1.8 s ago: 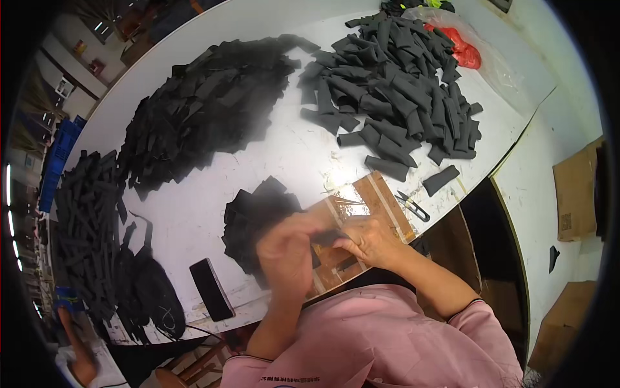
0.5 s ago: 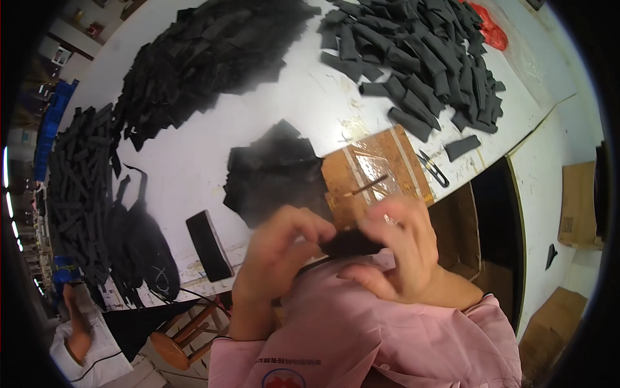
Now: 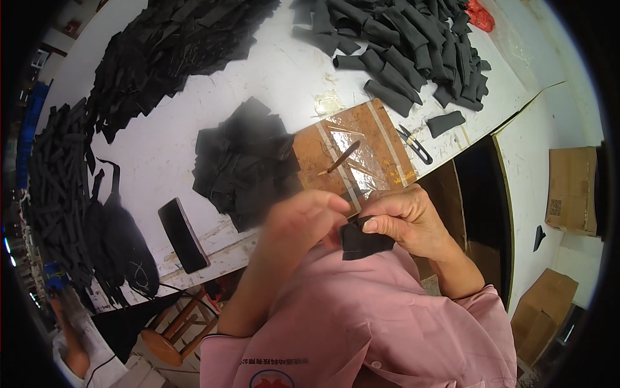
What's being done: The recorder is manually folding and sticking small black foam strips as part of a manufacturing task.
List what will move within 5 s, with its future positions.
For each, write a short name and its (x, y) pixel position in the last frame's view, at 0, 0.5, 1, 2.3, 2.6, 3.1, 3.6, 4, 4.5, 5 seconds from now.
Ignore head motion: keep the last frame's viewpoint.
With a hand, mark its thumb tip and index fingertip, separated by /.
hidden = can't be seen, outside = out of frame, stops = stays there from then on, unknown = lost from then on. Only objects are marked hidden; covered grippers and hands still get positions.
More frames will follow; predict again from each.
black fabric sleeve: (365, 241) (364, 241) (347, 222) (317, 171) (331, 236) (353, 197) (335, 153) (316, 159) (354, 154) (318, 153)
left hand: (325, 213)/(340, 201) (334, 240)/(336, 229) (335, 231)/(336, 225) (296, 198)/(297, 186) (332, 246)/(338, 201) (332, 190)/(347, 145) (317, 152)/(312, 115) (301, 169)/(301, 157) (357, 161)/(356, 148) (252, 113)/(260, 107)
right hand: (363, 226)/(360, 224) (357, 231)/(359, 229) (342, 218)/(350, 207) (327, 201)/(333, 214) (343, 202)/(340, 210) (370, 155)/(370, 170) (340, 145)/(339, 158) (334, 176)/(351, 162) (339, 174)/(345, 171) (338, 171)/(362, 168)

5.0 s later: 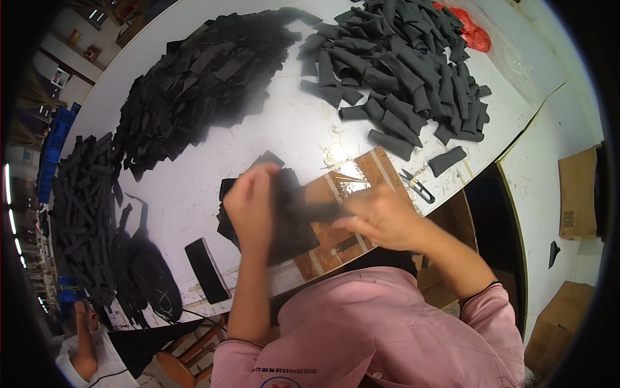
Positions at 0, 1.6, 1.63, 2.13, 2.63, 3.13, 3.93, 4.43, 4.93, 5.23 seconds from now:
black fabric sleeve: hidden (317, 244) (322, 247) (345, 276) (351, 276) (341, 261) (323, 231) (336, 293) (326, 250) (341, 260)
left hand: (262, 174)/(270, 167) (312, 245)/(313, 243) (317, 250)/(318, 248) (347, 265)/(355, 266) (334, 274)/(337, 268) (330, 269)/(330, 264) (315, 253)/(309, 238) (330, 301)/(332, 261) (316, 252)/(305, 243) (322, 265)/(316, 231)
right hand: (333, 227)/(357, 220) (339, 274)/(343, 251) (347, 275)/(349, 257) (357, 276)/(359, 269) (359, 267)/(361, 263) (342, 262)/(346, 248) (335, 250)/(337, 250) (338, 255)/(340, 259) (337, 251)/(343, 256) (352, 246)/(352, 252)

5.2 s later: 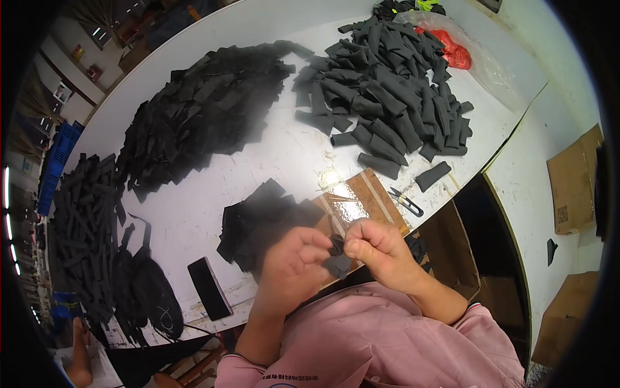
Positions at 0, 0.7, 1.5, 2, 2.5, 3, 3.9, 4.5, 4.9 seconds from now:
black fabric sleeve: (337, 260) (338, 238) (326, 225) (342, 225) (337, 232) (311, 228) hidden hidden hidden
black fabric sleeve: hidden hidden hidden hidden hidden hidden hidden (329, 275) (343, 289)
left hand: (321, 265)/(314, 235) (321, 226)/(320, 198) (317, 234)/(314, 227) (348, 229)/(344, 220) (336, 235)/(335, 216) (283, 227)/(288, 221) (283, 215)/(280, 213) (300, 251)/(305, 244) (324, 274)/(323, 269)
right hand: (346, 246)/(347, 254) (331, 205)/(330, 219) (333, 237)/(343, 225) (340, 234)/(339, 230) (341, 233)/(340, 227) (333, 239)/(341, 231) (337, 246)/(342, 260) (331, 272)/(335, 266) (335, 282)/(351, 274)

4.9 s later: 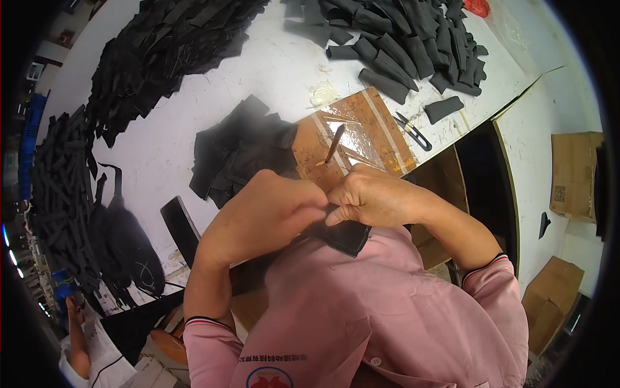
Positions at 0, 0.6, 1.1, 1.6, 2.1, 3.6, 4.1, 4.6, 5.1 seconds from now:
black fabric sleeve: (344, 234) (342, 238) (344, 242) (335, 175) (308, 198) (324, 142) (328, 149) (326, 156) (319, 149)
left hand: (320, 213)/(319, 207) (314, 226)/(315, 218) (309, 232)/(317, 222) (302, 213)/(296, 207) (303, 204)/(296, 184) (302, 138)/(316, 112) (293, 133)/(301, 112) (312, 144)/(307, 123) (323, 152)/(324, 140)
right hand: (332, 224)/(352, 214) (332, 230)/(343, 221) (328, 233)/(339, 223) (314, 225)/(320, 197) (319, 194)/(316, 185) (340, 114)/(340, 141) (326, 120)/(334, 141) (332, 132)/(334, 147) (327, 166)/(340, 155)

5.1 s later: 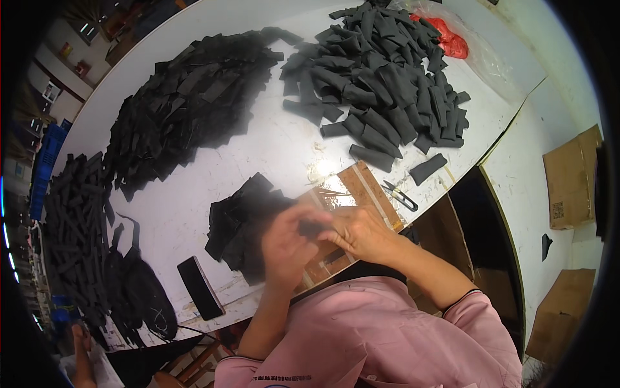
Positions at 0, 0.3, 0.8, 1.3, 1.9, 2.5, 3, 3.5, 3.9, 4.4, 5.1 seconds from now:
black fabric sleeve: (313, 228) (332, 224) (305, 233) hidden hidden hidden hidden hidden hidden hidden hidden
black fabric sleeve: hidden hidden hidden hidden (305, 257) (314, 260) (305, 260) (301, 250) (299, 247) (320, 267) (314, 227)
left hand: (315, 232)/(315, 223) (341, 235)/(337, 228) (279, 229)/(288, 225) (290, 213)/(281, 207) (282, 290)/(286, 279) (306, 268)/(304, 270) (302, 265)/(299, 258) (297, 265)/(286, 258) (293, 264)/(288, 254) (312, 270)/(310, 260) (300, 225)/(309, 202)
right hand: (321, 240)/(332, 229) (327, 240)/(331, 236) (313, 242)/(333, 234) (340, 223)/(340, 241) (304, 255)/(298, 246) (327, 261)/(322, 253) (317, 276)/(318, 256) (314, 264)/(315, 253) (315, 256)/(315, 266) (326, 260)/(330, 261) (320, 202)/(324, 220)

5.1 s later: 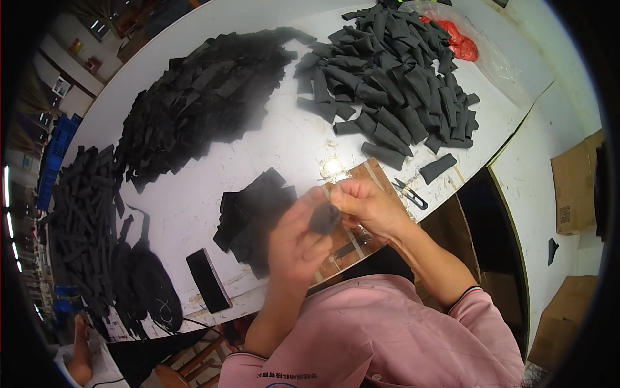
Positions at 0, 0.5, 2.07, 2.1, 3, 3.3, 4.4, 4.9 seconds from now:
black fabric sleeve: (325, 218) (315, 227) (331, 217) (330, 217) (387, 83) hidden hidden hidden
black fabric sleeve: hidden hidden hidden hidden hidden hidden (322, 223) (323, 242)
left hand: (312, 216)/(321, 193) (301, 211)/(310, 194) (311, 214)/(316, 205) (312, 214)/(316, 205) (280, 199)/(268, 196) (307, 236)/(291, 218) (311, 247)/(310, 243) (312, 251)/(310, 239)
right hand: (332, 193)/(335, 211) (325, 200)/(333, 218) (335, 229)/(340, 220) (334, 229)/(343, 220) (370, 126)/(354, 166) (362, 216)/(354, 239) (327, 249)/(330, 241) (331, 249)/(330, 254)

